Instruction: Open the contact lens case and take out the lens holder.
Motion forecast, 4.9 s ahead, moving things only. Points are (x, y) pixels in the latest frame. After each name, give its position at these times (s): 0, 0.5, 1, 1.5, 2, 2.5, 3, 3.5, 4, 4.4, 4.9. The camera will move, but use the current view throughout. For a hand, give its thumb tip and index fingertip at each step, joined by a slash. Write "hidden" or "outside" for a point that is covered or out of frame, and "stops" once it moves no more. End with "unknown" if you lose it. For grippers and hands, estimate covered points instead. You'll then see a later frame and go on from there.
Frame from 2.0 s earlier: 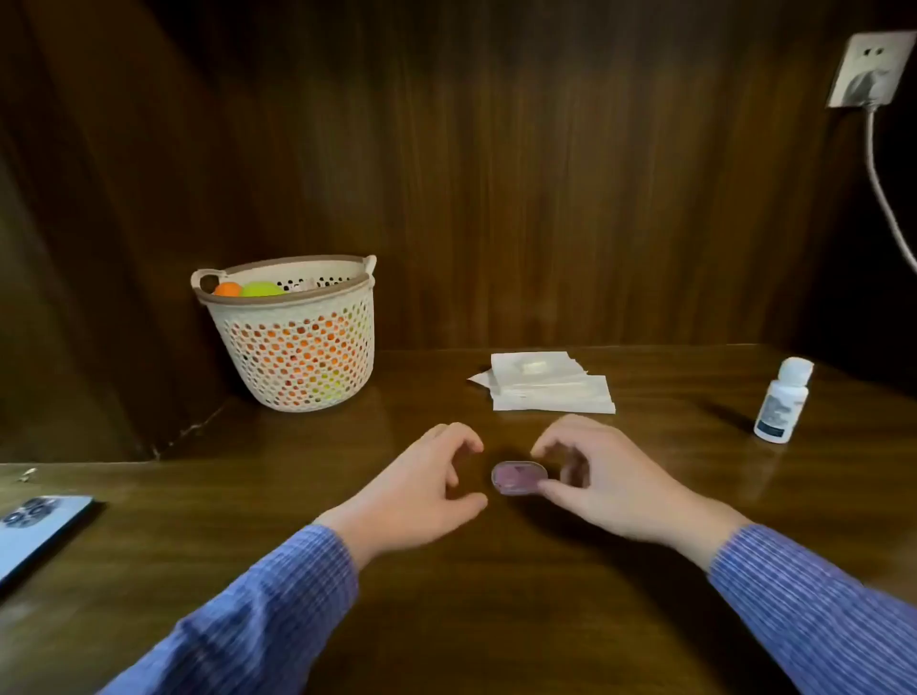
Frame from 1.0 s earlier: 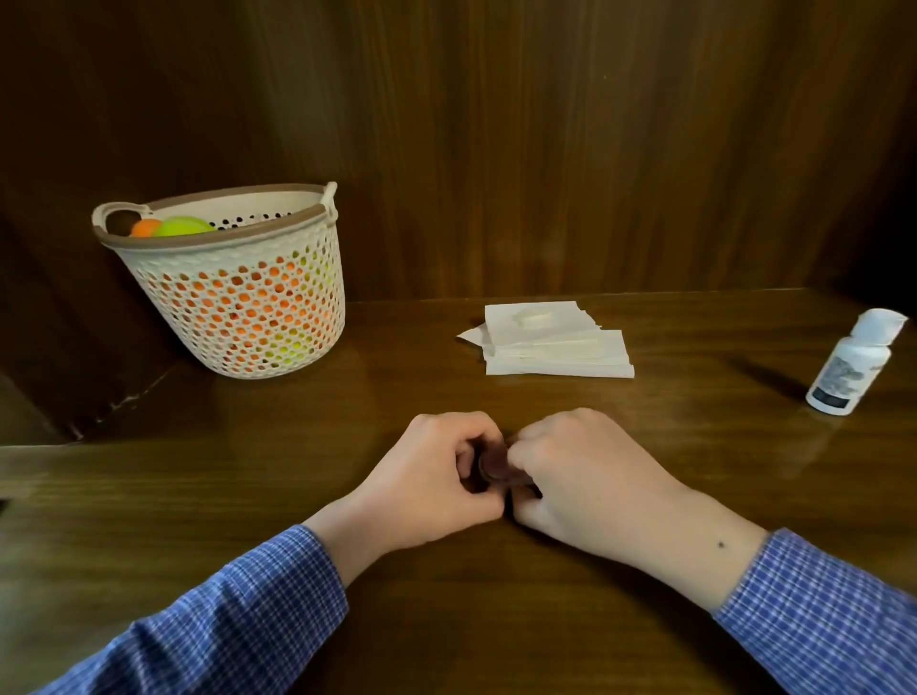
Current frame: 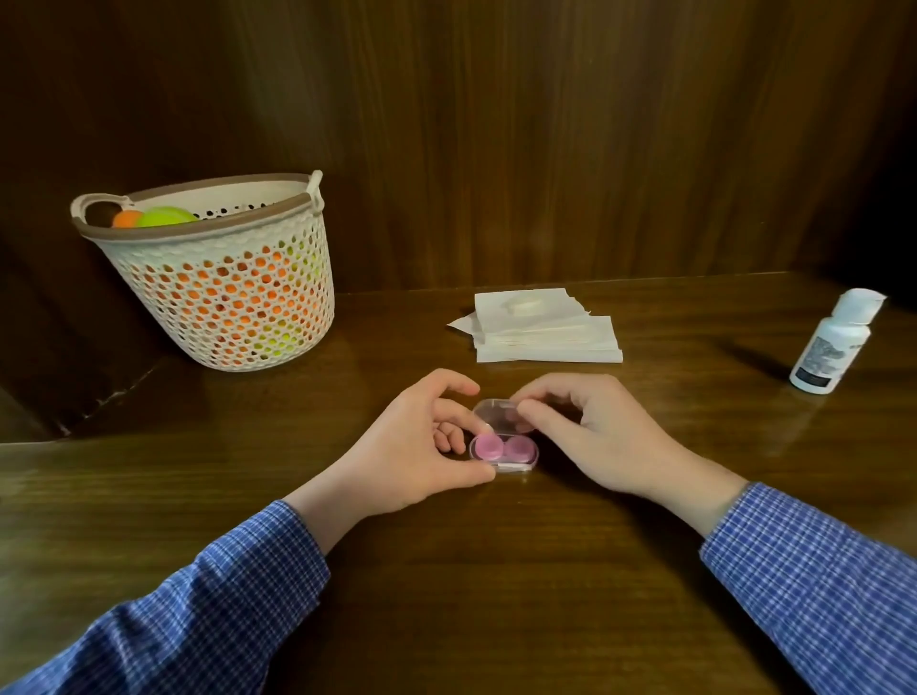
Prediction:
clear hinged contact lens case: (503, 437) (507, 431) (503, 426) (503, 424) (503, 424) (501, 419) (493, 410) (504, 424) (516, 437) stops
translucent two-well lens holder: (504, 451) (508, 447) (506, 445) (508, 445) (508, 441) (504, 433) (485, 431) (544, 473) (550, 513) stops
round pink screw cap: (519, 449) (524, 444) (521, 441) (521, 441) hidden hidden hidden (556, 465) (567, 508) stops
round pink screw cap: (489, 447) (492, 443) (491, 442) (494, 441) (494, 438) (489, 435) (467, 424) (529, 474) (532, 512) stops
right hand: (518, 406)/(500, 405) (531, 392)/(532, 384) (511, 443)/(497, 436) (509, 446)/(512, 439) (511, 434)/(500, 428) (509, 414)/(492, 409) (484, 433)/(482, 428) (542, 475)/(538, 477) (526, 454)/(508, 458) (512, 461)/(515, 472) (508, 445)/(511, 461)

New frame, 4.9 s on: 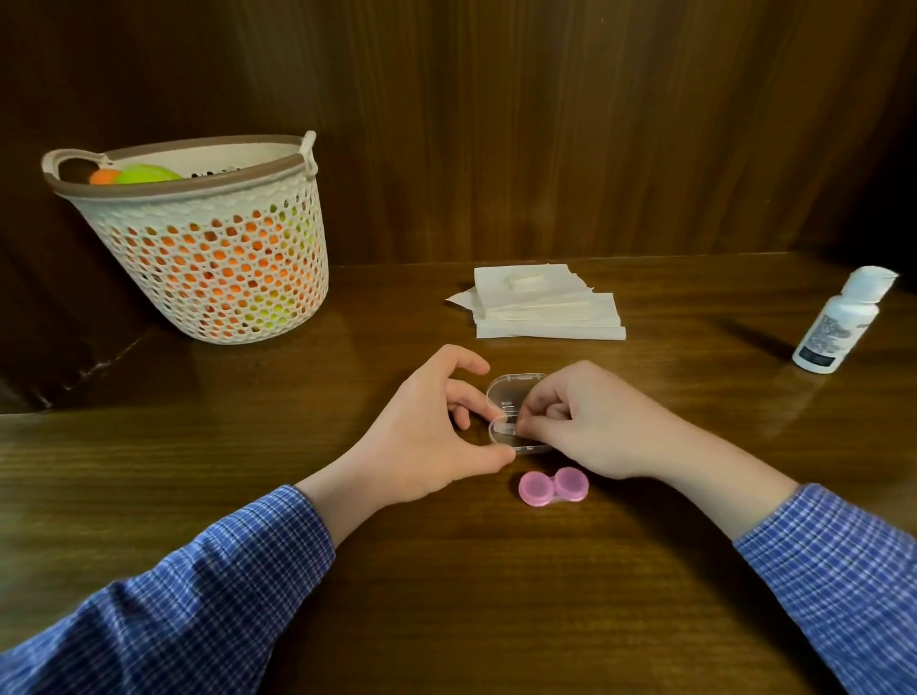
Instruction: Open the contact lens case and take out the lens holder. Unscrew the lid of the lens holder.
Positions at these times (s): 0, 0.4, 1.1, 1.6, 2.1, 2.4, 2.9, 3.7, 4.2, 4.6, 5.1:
clear hinged contact lens case: (516, 413) (515, 412) (513, 411) (515, 410) (516, 414) (517, 411) (535, 419) (507, 414) (481, 389) stops
left hand: (512, 454)/(494, 367) (516, 451)/(493, 368) (513, 454)/(496, 373) (505, 430)/(505, 391) (490, 417)/(502, 396) (499, 405)/(500, 387) (506, 438)/(506, 371) (489, 418)/(501, 409) (529, 463)/(536, 444) (543, 499)/(550, 484) (541, 495)/(550, 483)
right hand: (510, 420)/(512, 437) (508, 415)/(504, 417) (514, 423)/(504, 417) (528, 408)/(514, 409) (527, 418)/(517, 423) (529, 408)/(521, 417) (535, 431)/(520, 384) (516, 416)/(490, 402) (568, 480)/(556, 452) (548, 502)/(557, 487) (542, 499)/(558, 486)

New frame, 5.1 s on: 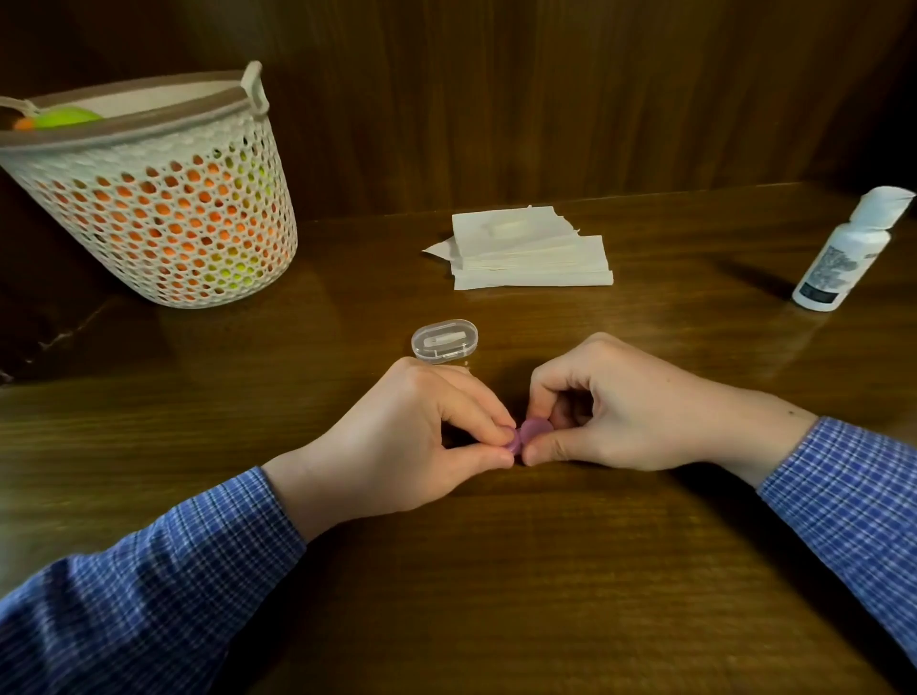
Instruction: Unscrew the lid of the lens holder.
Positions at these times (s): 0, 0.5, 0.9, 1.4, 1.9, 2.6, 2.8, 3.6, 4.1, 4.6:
translucent two-well lens holder: (517, 441) (519, 437) (514, 432) (509, 427) stops
round pink screw cap: (534, 433) (534, 432) (531, 426) (525, 421) stops
left hand: (513, 450)/(523, 437) (511, 446)/(521, 431) (505, 441)/(516, 422) (498, 436)/(511, 415) stops
right hand: (514, 454)/(533, 440) (519, 453)/(526, 440) (519, 453)/(519, 411) (522, 436)/(506, 383) (517, 436)/(503, 375) (511, 432)/(497, 371) (508, 432)/(497, 361) (512, 437)/(501, 370) (511, 438)/(505, 380) (515, 432)/(502, 384)

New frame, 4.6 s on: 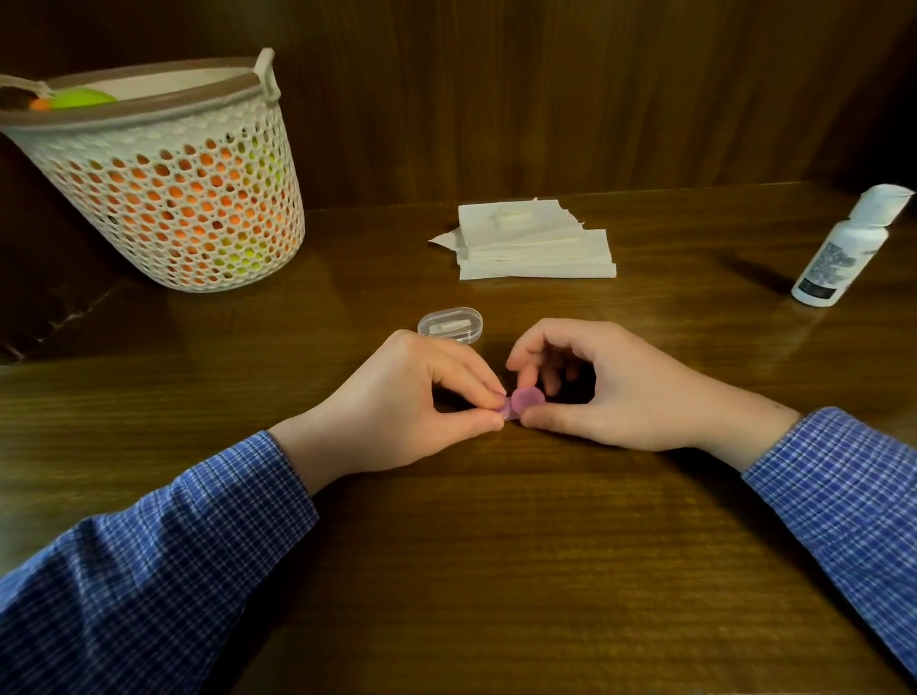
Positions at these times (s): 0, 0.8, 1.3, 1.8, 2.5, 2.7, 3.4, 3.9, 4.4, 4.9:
round pink screw cap: (527, 401) (527, 401) (527, 401) (527, 400) (537, 372) (544, 356) (523, 361) stops
left hand: (499, 413)/(512, 398) (499, 414)/(512, 399) (498, 413)/(511, 397) (499, 415)/(512, 399) (498, 414)/(511, 397) (499, 414)/(512, 398) (502, 413)/(512, 399) (503, 418)/(513, 395) (484, 406)/(507, 337) (504, 410)/(510, 326)
right hand: (518, 416)/(507, 369) (515, 422)/(500, 358) (527, 411)/(500, 362) (518, 421)/(500, 358) (541, 387)/(519, 362) (544, 376)/(534, 350) (535, 368)/(537, 346) (531, 415)/(546, 381) (528, 399)/(528, 371) (498, 431)/(500, 376)

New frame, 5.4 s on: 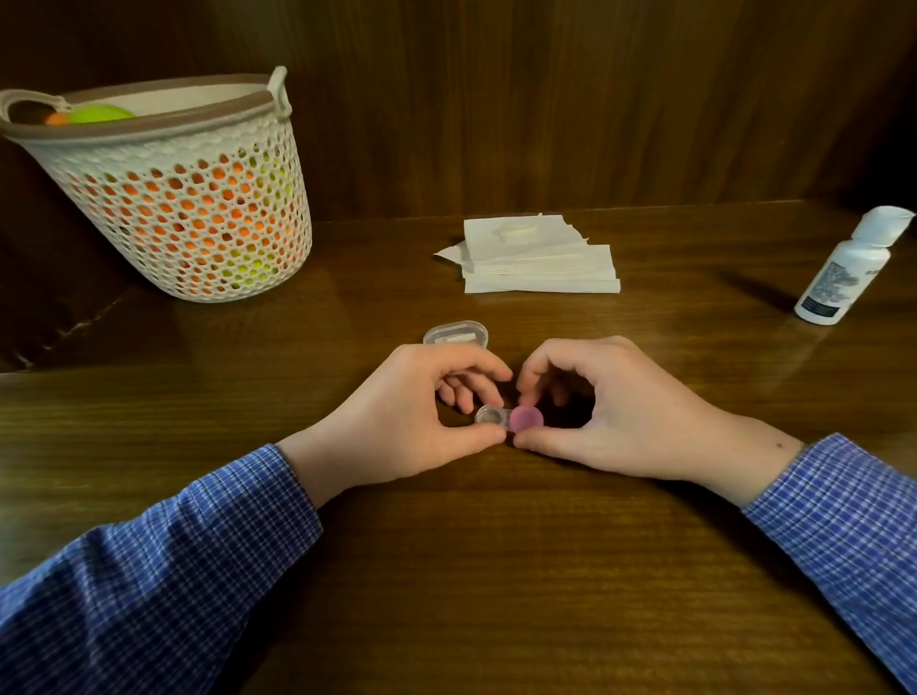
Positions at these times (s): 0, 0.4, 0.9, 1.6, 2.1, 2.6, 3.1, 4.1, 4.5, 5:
right hand: (510, 436)/(509, 397) (502, 435)/(519, 428) (505, 435)/(525, 427) (509, 436)/(518, 425) (518, 434)/(504, 381) (520, 428)/(515, 390) (517, 437)/(516, 395) (515, 431)/(512, 382) (517, 431)/(511, 382) (525, 427)/(521, 392)

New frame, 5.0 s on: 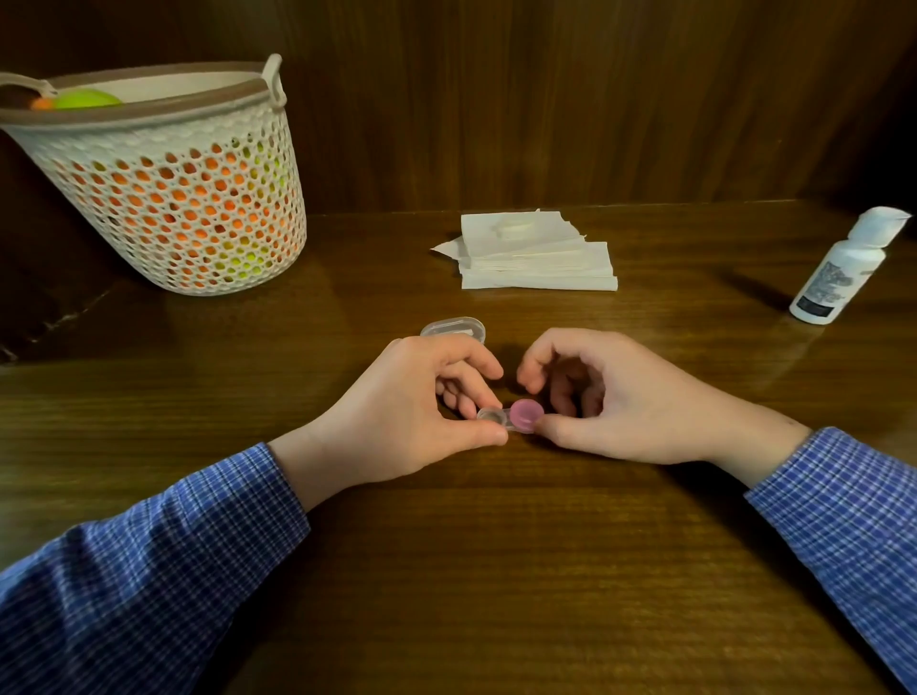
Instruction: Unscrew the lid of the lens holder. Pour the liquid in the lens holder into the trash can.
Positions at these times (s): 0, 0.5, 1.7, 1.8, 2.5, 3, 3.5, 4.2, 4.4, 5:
translucent two-well lens holder: (509, 420) (510, 419) (511, 419) (512, 418) (510, 419) (510, 420) (453, 395) outside outside outside
round pink screw cap: (526, 414) (525, 416) (552, 373) (552, 372) (535, 379) (535, 379) (535, 379) (535, 379) hidden hidden
left hand: (507, 430)/(509, 369) (507, 429)/(509, 368) (508, 427)/(508, 367) (507, 427)/(509, 369) (506, 427)/(508, 368) (509, 427)/(510, 366) (452, 408)/(436, 327) unknown
right hand: (522, 424)/(518, 389) (520, 431)/(524, 423) (545, 376)/(549, 355) (544, 377)/(548, 357) (535, 386)/(533, 344) (520, 431)/(507, 378) (469, 410)/(454, 313) outside unknown

